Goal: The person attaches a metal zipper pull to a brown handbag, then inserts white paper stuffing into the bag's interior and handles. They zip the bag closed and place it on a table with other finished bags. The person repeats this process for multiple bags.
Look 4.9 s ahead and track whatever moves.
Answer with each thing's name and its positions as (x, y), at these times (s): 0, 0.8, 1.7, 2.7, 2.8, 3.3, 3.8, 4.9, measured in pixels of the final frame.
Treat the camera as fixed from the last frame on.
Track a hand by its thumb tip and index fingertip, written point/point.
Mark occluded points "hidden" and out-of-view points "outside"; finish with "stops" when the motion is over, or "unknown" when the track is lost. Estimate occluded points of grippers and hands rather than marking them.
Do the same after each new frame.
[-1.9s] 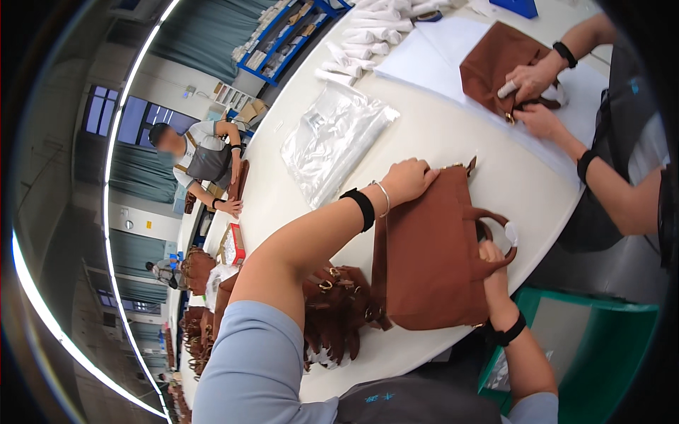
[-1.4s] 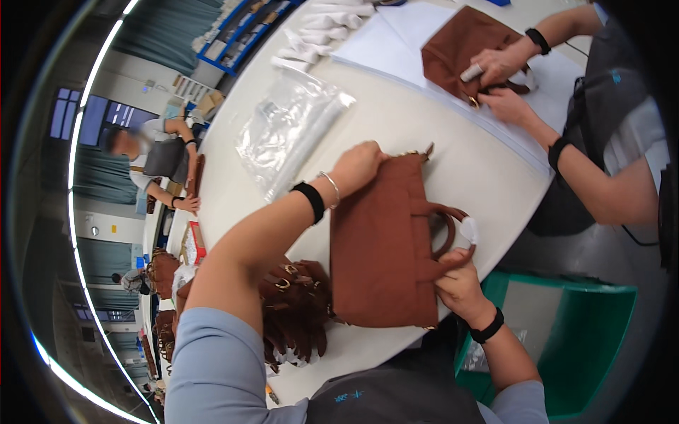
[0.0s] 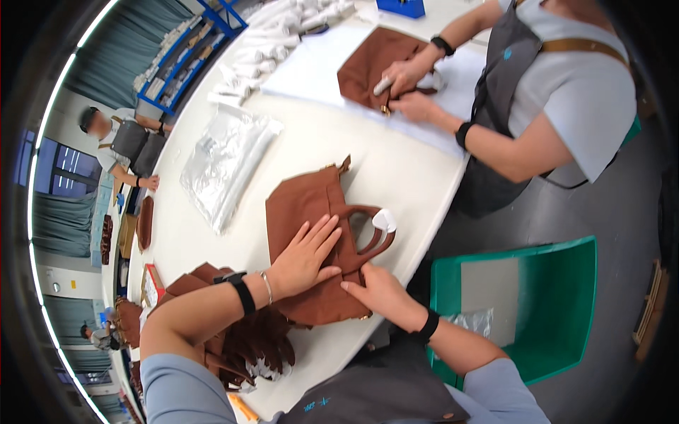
brown handbag: (311, 242) (281, 91) (297, 135) stops
brown handbag: hidden (315, 238) (333, 258) (343, 270) (342, 269) (332, 266) (341, 266) (353, 252)
left hand: (336, 274)/(337, 231) (342, 268)/(340, 238) (254, 250)/(266, 282) (291, 268)/(297, 297) (291, 268)/(298, 296) unknown
right hand: (345, 286)/(360, 278) (302, 108)/(317, 112) (350, 299)/(347, 288) (358, 320)/(361, 314) (358, 324)/(361, 314) (363, 322)/(361, 318) (365, 323)/(359, 314) (372, 310)/(370, 309)

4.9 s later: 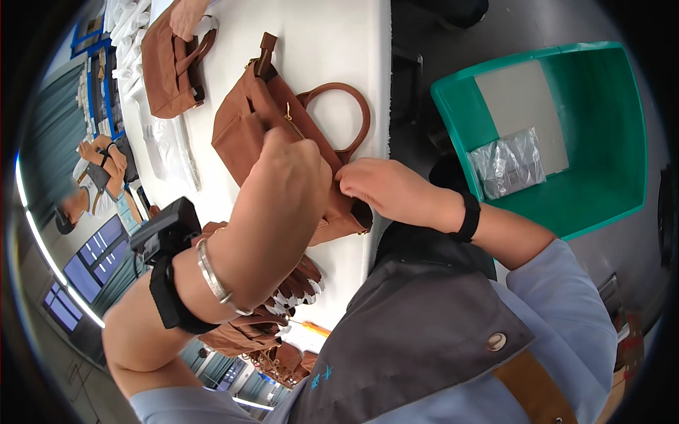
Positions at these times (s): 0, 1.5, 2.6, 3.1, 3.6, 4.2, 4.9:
brown handbag: (278, 138) (274, 157) (254, 147) (258, 156) (263, 153) (268, 152) (258, 155)
left hand: (294, 185)/(295, 178) (245, 217)/(255, 201) (226, 208)/(229, 199) (236, 221)/(233, 220) (257, 213)/(250, 207) (280, 200)/(279, 186) (298, 204)/(289, 191)
right hand: (354, 190)/(352, 189) (314, 200)/(316, 196) (277, 191)/(282, 191) (249, 186)/(253, 183) (282, 180)/(285, 177) (158, 106)/(161, 106) (203, 140)/(193, 131)

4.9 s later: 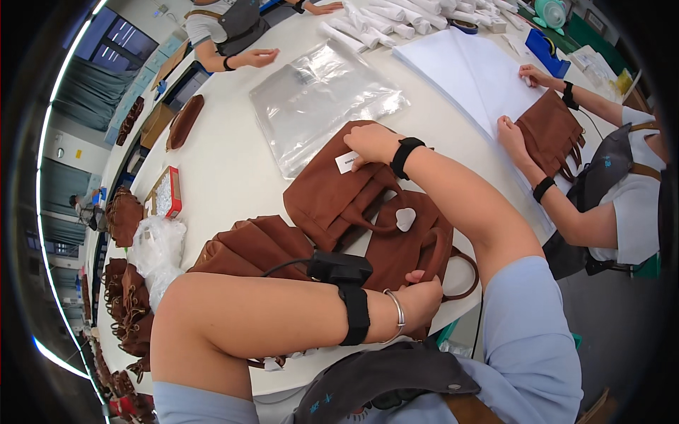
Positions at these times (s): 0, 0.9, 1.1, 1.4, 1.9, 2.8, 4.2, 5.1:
brown handbag: (408, 254) (428, 278) (419, 270) (417, 266) (433, 272) (415, 272) (425, 271) (412, 265)
white printed card tag: (347, 162) (418, 277) hidden hidden hidden hidden hidden hidden
left hand: (401, 308)/(401, 294) (393, 290)/(400, 287) (397, 291)/(401, 289) (403, 292)/(405, 290) (409, 310)/(430, 305) (439, 203)/(437, 201) (381, 321)/(381, 319) (371, 281)/(362, 256)
right hand: (357, 167)/(359, 149) (424, 276)/(424, 289) (407, 267)/(404, 276) (399, 270)/(393, 278) (440, 254)/(439, 249) (432, 286)/(436, 289) (430, 325)/(429, 316) (424, 322)/(425, 317)

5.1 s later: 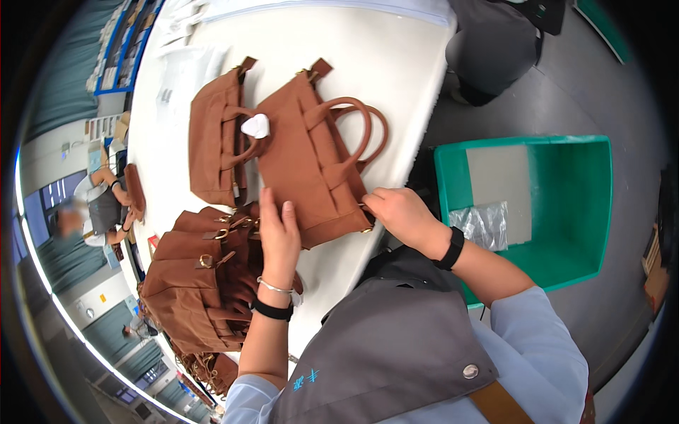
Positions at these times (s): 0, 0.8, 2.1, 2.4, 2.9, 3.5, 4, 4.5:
brown handbag: (308, 164) (322, 175) (322, 175) (322, 175) (322, 175) (322, 175) (320, 173) (317, 166)
white paper handle wrap: hidden hidden hidden (254, 353) (255, 355) (292, 365) (447, 176) (419, 185)
left hand: (288, 205)/(270, 190) (314, 208)/(286, 190) (286, 337)/(284, 342) (259, 355)/(257, 358) (254, 360)/(258, 360) (281, 365)/(276, 369) (401, 185)/(393, 182) (406, 183)/(388, 160)
right hand: (374, 211)/(371, 204) (397, 126)/(405, 115) (434, 126)/(432, 137) (444, 114)/(456, 124) (456, 189)/(461, 187) (317, 362)/(266, 359) (444, 165)/(438, 164) (403, 168)/(397, 169)

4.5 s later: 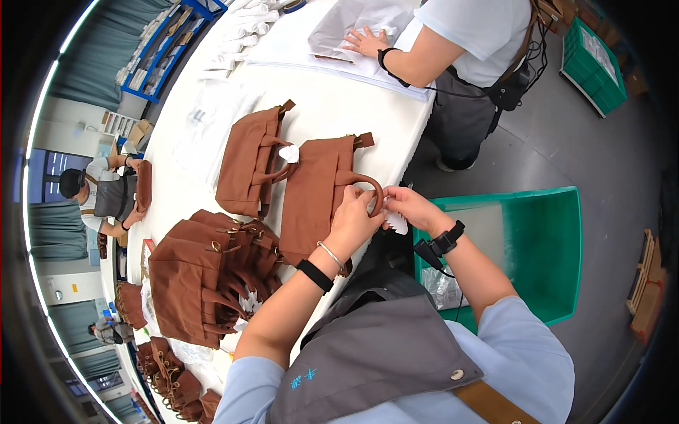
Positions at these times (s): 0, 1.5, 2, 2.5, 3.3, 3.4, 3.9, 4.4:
brown handbag: (316, 199) (321, 198) (323, 198) (324, 198) (325, 199) (324, 199) (352, 211) (291, 164)
white paper handle wrap: (394, 218) (380, 202) (387, 207) (390, 204) (390, 203) (387, 202) (415, 221) (359, 185)
left hand: (383, 216)/(372, 199) (370, 202)/(369, 204) (378, 207)/(378, 205) (386, 202)/(382, 205) (379, 197)/(374, 197) (377, 201)/(372, 192) (310, 181)/(311, 198) (263, 120)/(261, 130)
right hand: (383, 204)/(378, 205) (384, 196)/(387, 200) (389, 197)/(391, 201) (394, 193)/(399, 201) (398, 189)/(397, 194) (390, 189)/(390, 193) (410, 212)/(409, 209) (357, 176)/(359, 170)

